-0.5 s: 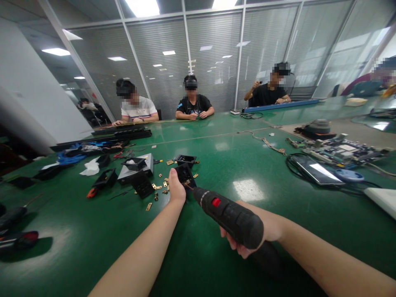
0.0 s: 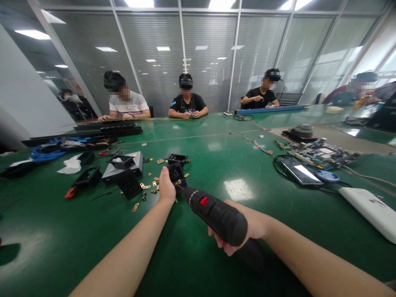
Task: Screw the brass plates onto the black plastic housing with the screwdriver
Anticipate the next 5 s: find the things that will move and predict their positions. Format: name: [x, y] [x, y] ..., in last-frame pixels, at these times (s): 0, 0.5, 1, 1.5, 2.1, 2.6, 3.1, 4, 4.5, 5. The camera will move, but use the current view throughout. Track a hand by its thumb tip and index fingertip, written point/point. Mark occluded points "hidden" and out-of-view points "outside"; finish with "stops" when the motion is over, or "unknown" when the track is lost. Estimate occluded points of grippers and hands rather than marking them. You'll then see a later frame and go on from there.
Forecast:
black cordless screwdriver: [215, 214] [216, 211] [215, 211] [215, 210] [215, 211] [215, 210] [217, 205] [220, 198] [220, 202] [218, 202]
right hand: [232, 276]/[219, 239] [228, 265]/[216, 237] [227, 265]/[216, 238] [226, 264]/[217, 238] [226, 267]/[217, 238] [225, 264]/[217, 238] [220, 249]/[208, 214] [214, 228]/[208, 177] [216, 231]/[204, 183] [210, 229]/[204, 185]

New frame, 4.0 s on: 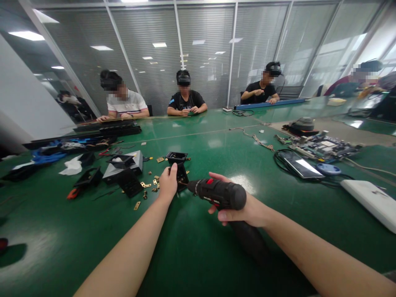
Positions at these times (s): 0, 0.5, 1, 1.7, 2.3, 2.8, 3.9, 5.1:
black cordless screwdriver: [220, 195] [220, 199] [217, 198] [220, 187] [211, 195] [213, 193] [206, 207] [210, 208]
left hand: [176, 161]/[176, 174] [174, 161]/[174, 174] [172, 160]/[173, 174] [169, 160]/[172, 174] stops
right hand: [214, 224]/[207, 174] [216, 226]/[203, 180] [210, 225]/[203, 182] [215, 212]/[203, 175] [218, 240]/[193, 176] [220, 235]/[194, 176] [195, 250]/[192, 184] [198, 249]/[193, 185]

